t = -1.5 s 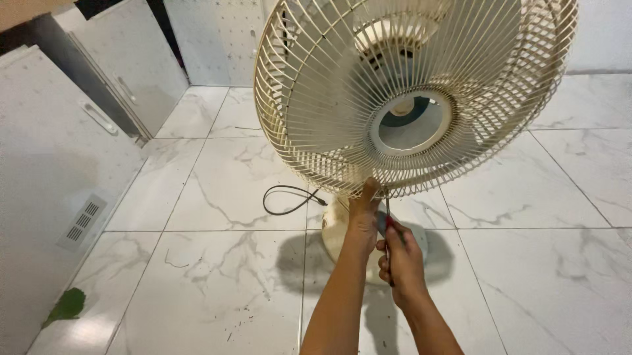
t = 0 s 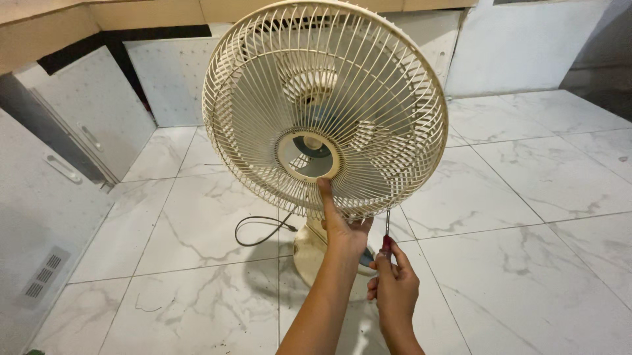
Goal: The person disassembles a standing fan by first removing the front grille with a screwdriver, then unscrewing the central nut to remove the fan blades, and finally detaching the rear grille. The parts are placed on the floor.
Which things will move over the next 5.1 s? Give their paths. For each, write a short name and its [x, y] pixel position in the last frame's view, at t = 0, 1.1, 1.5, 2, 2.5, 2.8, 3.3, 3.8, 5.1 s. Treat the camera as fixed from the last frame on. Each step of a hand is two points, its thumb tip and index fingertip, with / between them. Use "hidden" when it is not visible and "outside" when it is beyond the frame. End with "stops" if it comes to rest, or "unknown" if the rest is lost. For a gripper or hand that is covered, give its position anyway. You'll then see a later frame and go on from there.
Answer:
red-handled screwdriver: [387, 245] [399, 242] [428, 231] [444, 196] [441, 186] [444, 181] [466, 180] [462, 133] [468, 94]
white wire front fan grille: [316, 136] [318, 135] [318, 136] [318, 130] [318, 129] [321, 129] [319, 128] [312, 123] [312, 131]
left hand: [321, 185]/[336, 193] [326, 181]/[338, 193] [347, 187]/[340, 210] [426, 146]/[448, 103] [398, 173]/[438, 98] [420, 169]/[437, 107] [410, 178]/[438, 103] [420, 97]/[364, 10] [420, 108]/[370, 25]
right hand: [379, 255]/[386, 242] [395, 253]/[399, 238] [419, 251]/[431, 231] [433, 215]/[447, 191] [430, 202]/[443, 182] [433, 196]/[443, 180] [470, 191]/[465, 178] [459, 155]/[469, 130] [468, 110]/[464, 98]

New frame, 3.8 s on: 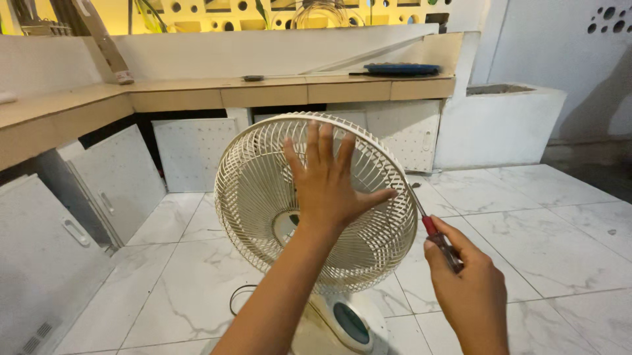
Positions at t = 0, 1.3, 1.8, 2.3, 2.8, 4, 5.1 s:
red-handled screwdriver: [431, 227] [432, 190] [392, 189] [401, 182] [409, 198] [461, 175] [475, 227]
white wire front fan grille: [304, 215] [304, 220] [296, 219] [315, 222] [322, 252] [324, 191] [383, 303]
left hand: [393, 196]/[346, 133] [396, 204]/[351, 142] [376, 197]/[330, 137] [273, 217]/[205, 193] [268, 215]/[214, 218] [195, 175]/[188, 198] [198, 267]/[225, 258]
right hand: [428, 247]/[437, 224] [436, 206]/[434, 193] [379, 220]/[405, 198] [388, 213]/[406, 182] [402, 225]/[416, 199] [460, 161]/[446, 180] [467, 236]/[463, 230]

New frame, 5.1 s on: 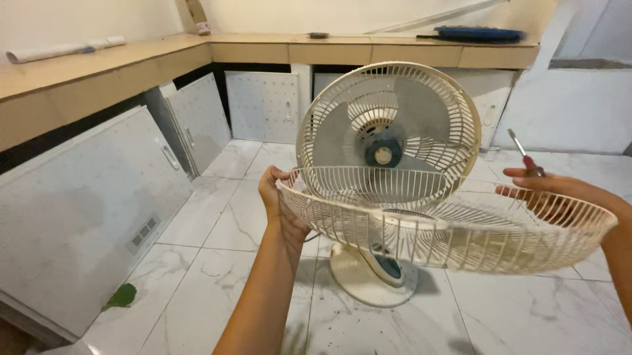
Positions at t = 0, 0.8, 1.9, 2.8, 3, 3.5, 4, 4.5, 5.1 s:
red-handled screwdriver: [528, 163] outside [568, 339] [547, 349] [548, 354] outside outside hidden hidden
white wire front fan grille: [430, 219] [543, 326] [530, 339] [530, 335] [533, 339] [472, 285] stops
left hand: [284, 170]/[303, 168] [424, 264]/[430, 261] [480, 340]/[497, 316] [498, 336]/[506, 312] [495, 331]/[508, 308] [492, 287]/[518, 262] [475, 203]/[499, 175] [378, 161]/[387, 119] [377, 182]/[364, 136]
right hand: [519, 181]/[515, 180] outside outside outside outside [514, 313]/[552, 298] [476, 201]/[510, 158] [401, 157]/[417, 134] [373, 159]/[387, 156]

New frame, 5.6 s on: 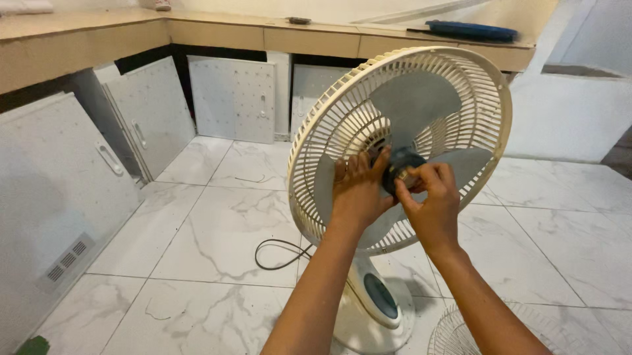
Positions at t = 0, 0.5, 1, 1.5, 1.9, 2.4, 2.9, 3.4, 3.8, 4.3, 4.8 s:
cream round blade nut: [407, 177] [405, 177] [404, 179] [401, 181] [400, 180] [400, 181] [398, 181] [395, 181] stops
left hand: [400, 199]/[385, 145] [394, 201]/[391, 144] [393, 199]/[388, 147] [394, 206]/[385, 148] [388, 206]/[383, 147] [395, 204]/[405, 144] [389, 208]/[404, 150] [386, 207]/[404, 149] [391, 198]/[401, 149] [387, 194]/[403, 147] [383, 205]/[401, 149]
right hand: [399, 182]/[410, 172] [402, 181]/[414, 176] [395, 186]/[415, 180] [410, 196]/[403, 196] [416, 196]/[413, 188] [407, 203]/[411, 186] [411, 204]/[413, 187] [407, 202]/[410, 185] [387, 193]/[403, 176] [387, 193]/[404, 180] [406, 199]/[405, 193]

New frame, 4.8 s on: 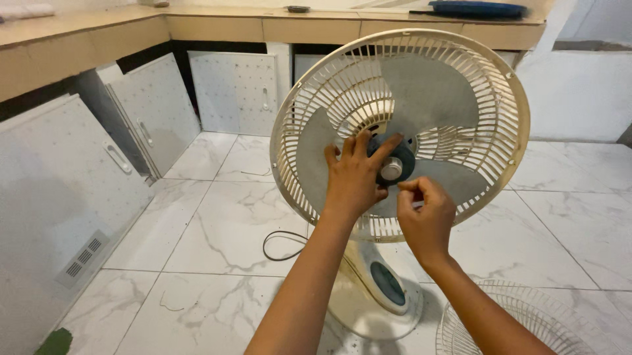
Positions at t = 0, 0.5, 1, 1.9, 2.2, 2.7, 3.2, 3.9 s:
cream round blade nut: [391, 169] [389, 171] [390, 172] [390, 170] [392, 170] [395, 173] [395, 172] [430, 176]
left hand: [382, 193]/[398, 134] [384, 192]/[398, 135] [380, 182]/[397, 135] [386, 179]/[398, 133] [383, 185]/[398, 135] [395, 180]/[400, 137] [389, 183]/[399, 136] [390, 199]/[397, 140]
right hand: [405, 186]/[403, 180] [391, 194]/[401, 166] [384, 187]/[399, 165] [381, 184]/[402, 168] [384, 188]/[409, 169] [386, 181]/[404, 173] [386, 186]/[401, 185] [431, 173]/[442, 166]

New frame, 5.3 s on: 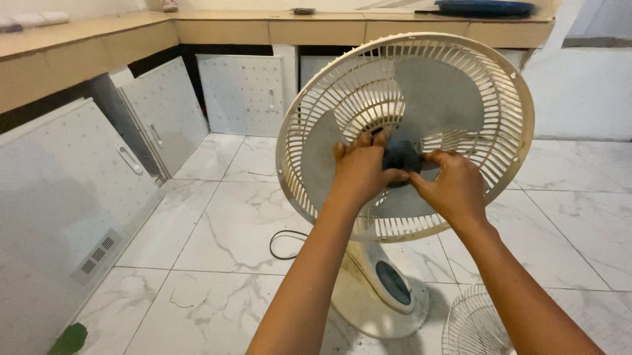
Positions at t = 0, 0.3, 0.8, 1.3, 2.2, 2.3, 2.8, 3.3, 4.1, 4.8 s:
grey-blue three-blade fan propeller: [401, 163] [401, 165] [403, 171] [415, 177] [409, 181] [409, 181] [427, 190] [467, 232] outside outside
left hand: [405, 180]/[386, 132] [398, 177]/[390, 139] [397, 181]/[390, 143] [410, 186]/[405, 145] [402, 181]/[397, 146] [402, 182]/[402, 146] [418, 194]/[417, 155] [471, 252]/[465, 212] outside/[526, 352] outside
right hand: [408, 175]/[423, 159] [410, 176]/[426, 165] [416, 183]/[426, 171] [432, 188]/[439, 179] [423, 185]/[433, 168] [424, 186]/[433, 169] [444, 192]/[456, 179] [482, 223]/[490, 214] [544, 354]/outside outside

